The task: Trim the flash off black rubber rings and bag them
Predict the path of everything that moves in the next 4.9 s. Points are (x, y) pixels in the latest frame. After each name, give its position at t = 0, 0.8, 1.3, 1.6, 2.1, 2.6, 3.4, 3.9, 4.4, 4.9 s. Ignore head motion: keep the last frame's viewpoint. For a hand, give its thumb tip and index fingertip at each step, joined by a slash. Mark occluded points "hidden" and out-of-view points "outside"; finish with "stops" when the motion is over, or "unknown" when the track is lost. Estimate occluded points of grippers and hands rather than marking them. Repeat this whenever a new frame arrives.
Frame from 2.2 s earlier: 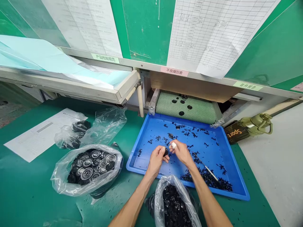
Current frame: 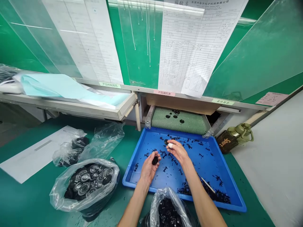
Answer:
black rubber ring: (166, 143) (164, 159) (156, 160) hidden hidden hidden hidden hidden hidden hidden
black rubber ring: (173, 139) (173, 139) (172, 138) (163, 155) (166, 167) (167, 164) (158, 164) hidden hidden hidden
black rubber ring: hidden hidden hidden hidden hidden hidden (171, 143) (166, 160) (156, 153) hidden
black rubber ring: (182, 121) (182, 121) (182, 121) (182, 121) (182, 121) (182, 121) (182, 121) (182, 121) (176, 117) (164, 155)
left hand: (155, 152)/(157, 152) (162, 156)/(162, 156) (158, 154)/(155, 154) (162, 153)/(162, 156) (168, 164)/(166, 162) (167, 163)/(167, 161) (161, 153)/(161, 153) (167, 158)/(166, 164) (154, 150)/(156, 149) (161, 152)/(163, 156)
right hand: (168, 144)/(167, 141) (168, 154)/(163, 154) (174, 142)/(171, 139) (168, 155)/(165, 154) (170, 166)/(167, 164) (171, 161)/(168, 164) (173, 143)/(170, 139) (171, 161)/(165, 160) (178, 121)/(176, 119) (170, 155)/(164, 157)

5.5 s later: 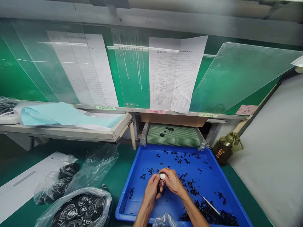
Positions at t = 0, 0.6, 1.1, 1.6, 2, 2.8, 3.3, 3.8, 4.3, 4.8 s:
black rubber ring: (160, 177) (150, 162) hidden hidden hidden hidden hidden hidden hidden hidden
black rubber ring: (162, 135) (162, 135) (152, 175) (161, 179) (161, 180) (167, 187) (168, 180) (151, 173) hidden hidden
black rubber ring: hidden hidden hidden hidden hidden hidden (173, 131) (172, 130) (164, 175) (166, 178)
left hand: (161, 173)/(161, 180) (151, 171)/(151, 170) (160, 175)/(156, 170) (165, 178)/(165, 173) (165, 178)/(164, 174) (170, 182)/(170, 185) (165, 176)/(167, 179) (150, 171)/(151, 170) (161, 172)/(163, 177) (165, 174)/(167, 181)
right hand: (164, 176)/(158, 176) (164, 137)/(162, 133) (171, 157)/(165, 154) (175, 181)/(166, 173) (174, 183)/(168, 183) (173, 189)/(169, 182) (178, 169)/(173, 169) (175, 130)/(172, 129) (167, 172)/(164, 174) (170, 177)/(163, 175)

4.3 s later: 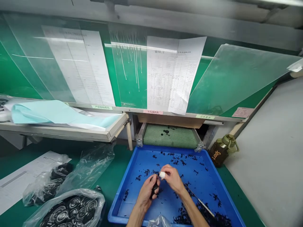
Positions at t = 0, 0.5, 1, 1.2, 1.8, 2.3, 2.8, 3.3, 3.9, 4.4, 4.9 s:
thin white-handled trimming knife: (205, 207) (205, 207) (205, 207) (205, 207) (205, 207) (205, 207) (205, 207) (193, 196) (191, 186) (192, 185) (188, 177)
black rubber ring: (160, 177) (161, 180) (157, 174) (156, 176) (154, 182) hidden hidden hidden hidden hidden hidden
black rubber ring: (167, 132) (167, 132) (167, 132) (167, 132) (173, 155) (167, 186) (165, 188) outside hidden hidden hidden
small black rubber ring: hidden hidden hidden hidden hidden hidden hidden hidden hidden (163, 152) (172, 165)
left hand: (157, 174)/(158, 179) (161, 176)/(163, 183) (157, 173)/(158, 179) (156, 174)/(157, 177) (157, 174)/(158, 179) (166, 183)/(166, 188) (165, 183)/(163, 188) (72, 211)/(73, 215) (88, 202)/(89, 190) (164, 154)/(164, 152) (171, 164)/(172, 162)
right hand: (162, 174)/(159, 176) (165, 179)/(158, 177) (176, 142)/(171, 138) (170, 132)/(168, 130) (175, 156)/(172, 151) (168, 182)/(166, 183) (171, 182)/(168, 180) (197, 196)/(194, 194) (196, 189)/(191, 189) (197, 189)/(190, 184) (190, 179)/(183, 175)

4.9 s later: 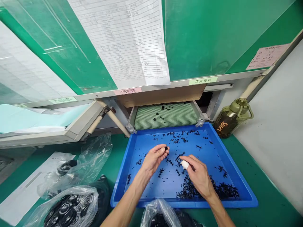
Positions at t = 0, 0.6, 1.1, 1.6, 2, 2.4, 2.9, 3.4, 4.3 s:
thin white-handled trimming knife: (183, 161) (182, 186) (168, 177) (172, 150) (167, 133) (166, 147) (164, 174) (175, 193) (165, 174)
small black rubber ring: (166, 148) (163, 169) (160, 171) (154, 162) hidden hidden hidden hidden hidden
small black rubber ring: (155, 119) (155, 119) (155, 119) (155, 119) (153, 121) (150, 158) (153, 169) (156, 172) (158, 171)
left hand: (165, 148)/(166, 145) (161, 171)/(163, 165) (161, 173)/(159, 171) (156, 166)/(158, 163) (144, 165)/(147, 165) (146, 160)/(153, 158) (150, 172)/(155, 170) (151, 176)/(157, 173) (154, 172)/(162, 168)
right hand: (187, 162)/(179, 158) (176, 180)/(166, 170) (173, 182)/(162, 172) (172, 152)/(170, 151) (155, 122)/(153, 118) (154, 160)/(145, 158) (169, 178)/(161, 165) (166, 184)/(158, 176) (169, 176)/(165, 180)

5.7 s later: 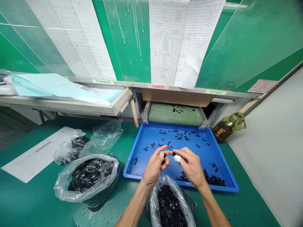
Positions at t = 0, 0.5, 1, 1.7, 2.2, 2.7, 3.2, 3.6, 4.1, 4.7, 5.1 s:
thin white-handled trimming knife: hidden hidden (193, 180) (195, 184) (196, 185) (198, 186) (194, 184) (194, 171) (185, 158) (174, 142) (182, 155)
small black rubber ring: (174, 153) (173, 160) (171, 161) (172, 161) (173, 163) (174, 163) (172, 163) (171, 158) (155, 158) hidden hidden
small black rubber ring: hidden hidden hidden hidden hidden (196, 112) (196, 112) (196, 112) (195, 109) (169, 141) (171, 169)
left hand: (163, 151)/(167, 146) (171, 161)/(176, 158) (170, 161)/(173, 157) (172, 163)/(172, 158) (173, 165)/(171, 162) (175, 166)/(174, 162) (174, 164)/(172, 161) (172, 158)/(170, 158) (156, 152)/(157, 152) (169, 146)/(170, 143) (170, 160)/(172, 158)
right hand: (179, 154)/(172, 150) (181, 166)/(172, 158) (186, 169)/(178, 161) (185, 175)/(176, 167) (186, 176)/(177, 167) (185, 175)/(178, 164) (182, 173)/(175, 169) (187, 159)/(181, 157) (196, 116)/(194, 115) (172, 146)/(169, 145) (182, 161)/(173, 153)

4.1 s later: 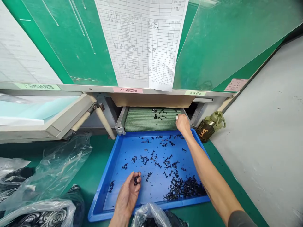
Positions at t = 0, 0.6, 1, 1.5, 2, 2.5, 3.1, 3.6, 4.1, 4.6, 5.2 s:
thin white-handled trimming knife: (171, 176) (156, 159) (166, 179) (188, 219) (187, 218) (167, 179) (178, 135) (155, 146) (165, 167) (181, 203) (179, 207)
small black rubber ring: (177, 115) (135, 189) hidden hidden hidden outside (126, 189) hidden hidden hidden hidden
small black rubber ring: hidden hidden hidden hidden hidden hidden (162, 121) (152, 151) (150, 181) (151, 187) (150, 183)
left hand: (136, 173)/(137, 173) (148, 170)/(151, 162) (149, 194)/(153, 186) (151, 204)/(153, 192) (154, 205)/(154, 193) (152, 195)/(151, 186) (132, 176)/(133, 176) (142, 168)/(144, 162) (148, 186)/(151, 177) (148, 192)/(152, 182) (150, 187)/(151, 178)
right hand: (180, 120)/(177, 119) (152, 167)/(150, 164) (165, 190)/(153, 179) (169, 208)/(158, 197) (168, 207)/(158, 198) (169, 186)/(162, 188) (166, 124)/(161, 121) (152, 151)/(151, 149) (163, 183)/(152, 179) (165, 197)/(155, 188) (160, 193)/(153, 190)

